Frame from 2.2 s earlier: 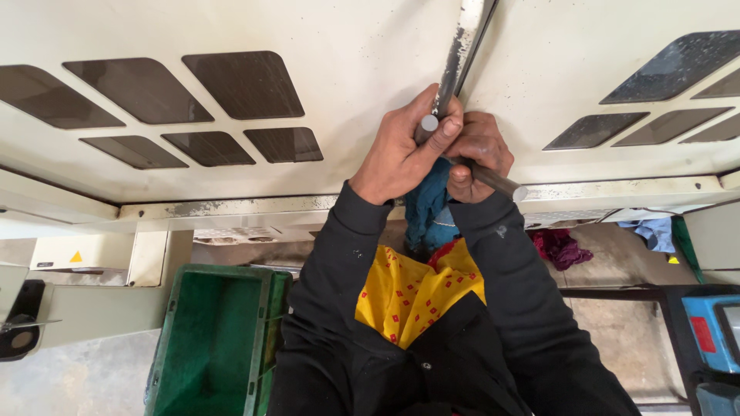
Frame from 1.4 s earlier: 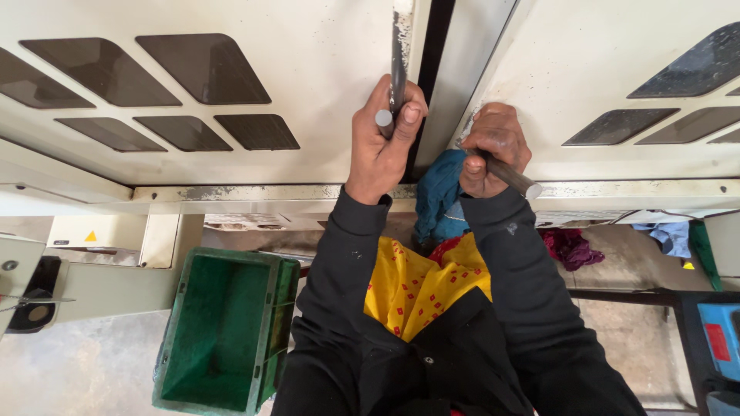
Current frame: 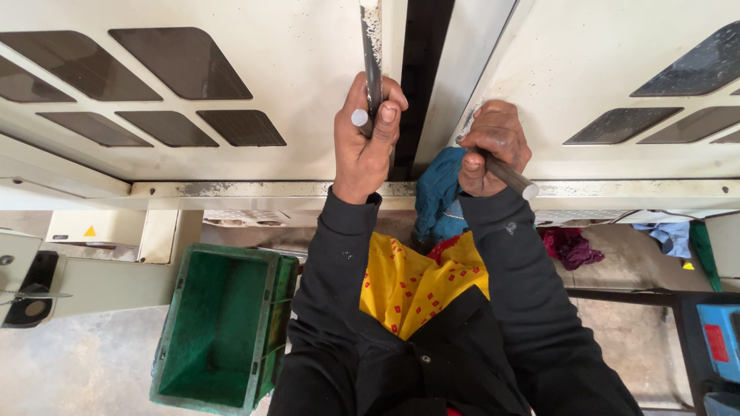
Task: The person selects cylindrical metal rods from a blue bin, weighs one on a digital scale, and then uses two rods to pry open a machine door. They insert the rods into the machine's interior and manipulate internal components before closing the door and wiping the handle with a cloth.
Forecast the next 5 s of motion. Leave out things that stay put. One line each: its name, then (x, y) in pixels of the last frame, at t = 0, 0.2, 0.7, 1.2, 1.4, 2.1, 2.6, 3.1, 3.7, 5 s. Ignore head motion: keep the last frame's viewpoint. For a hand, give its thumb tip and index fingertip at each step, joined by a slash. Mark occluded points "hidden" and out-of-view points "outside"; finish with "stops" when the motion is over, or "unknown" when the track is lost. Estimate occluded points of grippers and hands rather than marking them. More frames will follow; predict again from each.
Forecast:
cylindrical steel rod: (363, 122) (364, 122) (365, 121) (366, 122) (365, 122) (362, 122) (363, 138) (372, 128) (376, 135) (375, 137)
cream sliding machine door with windows: (613, 90) (612, 90) (609, 90) (606, 91) (606, 91) (609, 90) (610, 87) (605, 92) (604, 94) (596, 105)
left hand: (393, 104)/(398, 106) (394, 104)/(399, 104) (395, 105)/(399, 103) (397, 105)/(400, 105) (396, 106)/(399, 105) (389, 106)/(400, 102) (362, 120)/(410, 86) (387, 111)/(423, 105) (395, 117)/(423, 115) (399, 121)/(425, 118)

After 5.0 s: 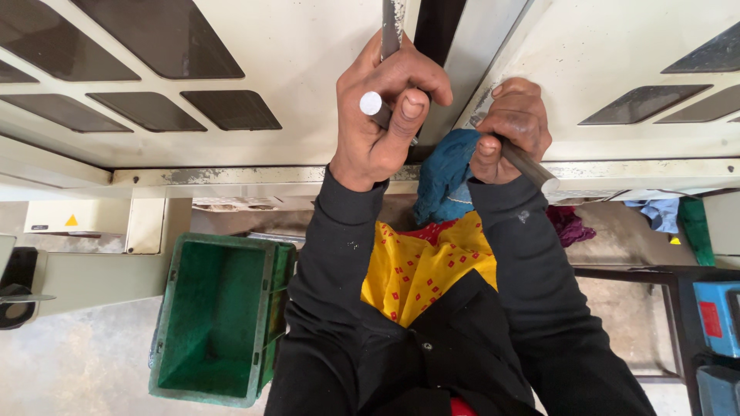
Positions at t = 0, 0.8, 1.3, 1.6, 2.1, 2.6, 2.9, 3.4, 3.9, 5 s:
cylindrical steel rod: (386, 119) (387, 118) (364, 122) (337, 123) (290, 122) (266, 122) (262, 122) (263, 122) stops
cream sliding machine door with windows: (191, 79) (182, 70) (174, 71) (148, 75) (119, 83) (112, 90) (109, 92) (110, 95) stops
cream sliding machine door with windows: (624, 77) (633, 74) (634, 76) (627, 74) (617, 73) (607, 78) (603, 77) stops
left hand: (417, 101)/(440, 96) (417, 102)/(442, 97) (386, 104)/(421, 100) (350, 100)/(388, 98) (292, 96)/(336, 93) (256, 98)/(305, 90) (252, 101)/(301, 89) (254, 102)/(302, 89) (256, 95)/(301, 90) (264, 99)/(307, 90)

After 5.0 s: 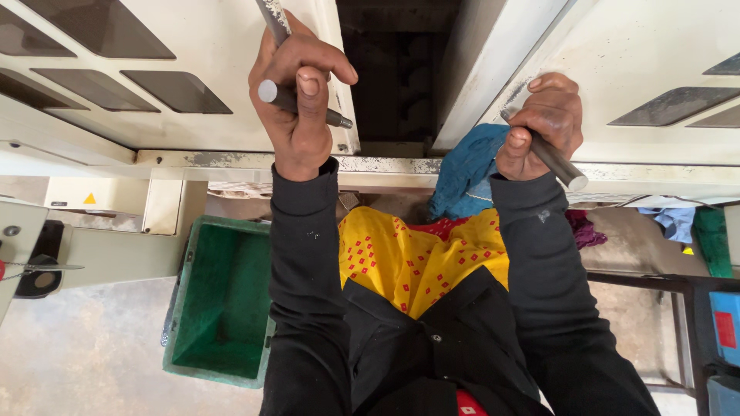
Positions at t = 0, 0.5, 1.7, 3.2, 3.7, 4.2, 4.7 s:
cylindrical steel rod: (305, 106) (306, 107) (307, 109) outside outside (109, 397) (235, 127)
cylindrical steel rod: (546, 151) (546, 150) (547, 151) hidden hidden hidden (530, 146)
cream sliding machine door with windows: (150, 70) (152, 71) (148, 70) (197, 133) (197, 133) (197, 133) (167, 111)
cream sliding machine door with windows: (642, 81) (641, 81) (639, 80) hidden hidden hidden (554, 92)
left hand: (306, 81)/(344, 76) (309, 83)/(346, 75) (313, 86)/(348, 77) outside outside (99, 377)/(116, 367) (238, 102)/(227, 62)

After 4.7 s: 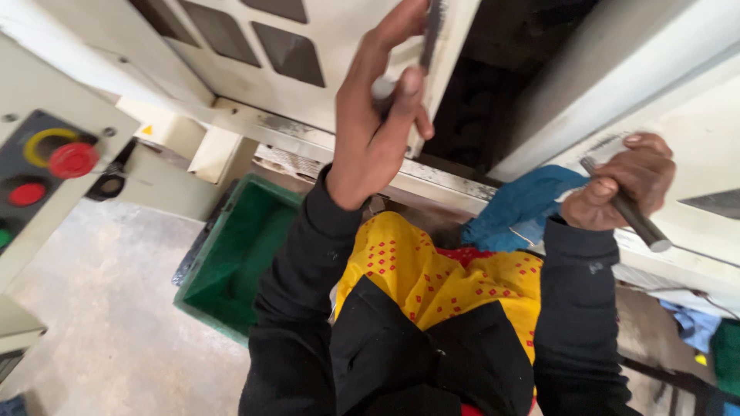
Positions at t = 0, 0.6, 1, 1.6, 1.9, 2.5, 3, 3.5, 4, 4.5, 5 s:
cylindrical steel rod: (387, 95) (409, 80) (413, 77) (412, 88) (412, 86) (411, 90) (413, 83) (410, 68) (414, 70) stops
cylindrical steel rod: (624, 205) (620, 211) (625, 209) (611, 207) (612, 206) (611, 210) (613, 211) (609, 211) stops
cream sliding machine door with windows: (312, 64) (301, 33) (305, 26) (300, 24) (302, 26) (302, 27) (305, 30) (297, 31) stops
cream sliding machine door with windows: (671, 162) (717, 150) (738, 152) outside outside outside outside (735, 164) stops
left hand: (404, 75)/(403, 38) (445, 56)/(451, 57) (445, 60)/(454, 53) (446, 67)/(454, 52) (446, 68)/(454, 52) (446, 69)/(452, 46) (460, 62)/(438, 65) (456, 37)/(429, 75) (458, 49)/(432, 73) (458, 47)/(432, 72) (463, 49)/(430, 75)
right hand: (601, 187)/(604, 175) (601, 194)/(598, 179) (602, 189)/(598, 176) (595, 178)/(595, 172) (595, 179)/(593, 173) (592, 182)/(592, 175) (593, 181)/(593, 174) (590, 182)/(591, 175) (590, 181)/(590, 176) stops

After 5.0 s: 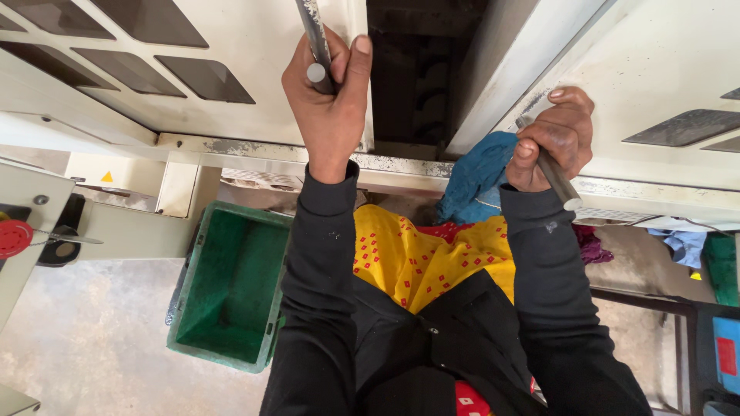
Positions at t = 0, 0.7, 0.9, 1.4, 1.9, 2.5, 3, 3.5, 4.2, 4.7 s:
cylindrical steel rod: (321, 80) (314, 86) (314, 88) (318, 91) (328, 110) (333, 107) (311, 99) (322, 110) (162, 98) (111, 94)
cylindrical steel rod: (548, 166) (548, 167) (548, 167) (565, 161) (585, 166) (591, 160) (624, 202) (592, 162) outside (651, 168)
cream sliding machine door with windows: (194, 64) (196, 66) (195, 66) (193, 58) (162, 25) (165, 1) (178, 43) (181, 57) (147, 61) (110, 67)
cream sliding machine door with windows: (651, 96) (648, 98) (648, 99) (661, 90) (683, 72) (689, 69) (732, 64) outside outside outside
blue cloth: (476, 178) (476, 178) (476, 178) (476, 178) (476, 178) (476, 178) (511, 181) (530, 189) (723, 201) (730, 236)
left hand: (362, 43)/(337, 77) (335, 58)/(345, 67) (333, 62)/(346, 63) (339, 61)/(350, 67) (357, 79)/(359, 89) (362, 80)/(365, 94) (332, 68)/(344, 74) (347, 82)/(344, 100) (118, 46)/(149, 83) (54, 57)/(85, 73)
right hand: (522, 140)/(526, 136) (523, 135)/(528, 135) (522, 135)/(527, 135) (541, 131)/(535, 132) (566, 148)/(551, 141) (568, 141)/(555, 140) (621, 184)/(588, 166) (595, 151)/(554, 160) outside outside

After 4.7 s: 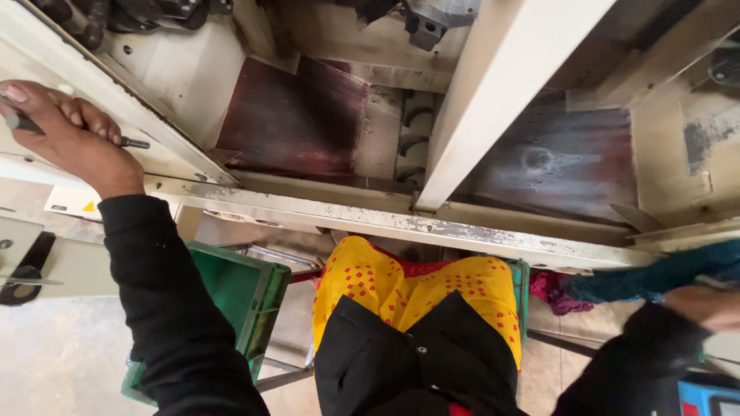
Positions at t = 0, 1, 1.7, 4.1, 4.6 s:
cylindrical steel rod: (75, 131) (230, 68) (206, 13) (263, 132) (267, 132)
cylindrical steel rod: (577, 211) (372, 183) (372, 169) hidden hidden
cream sliding machine door with windows: (92, 104) outside stops
blue cloth: (653, 277) (596, 229) (596, 229) hidden hidden
left hand: (24, 100)/(55, 112) (249, 48)/(247, 38) outside (266, 136)/(255, 110) (269, 136)/(257, 110)
right hand: outside (375, 186)/(373, 164) (369, 169)/(368, 157) unknown

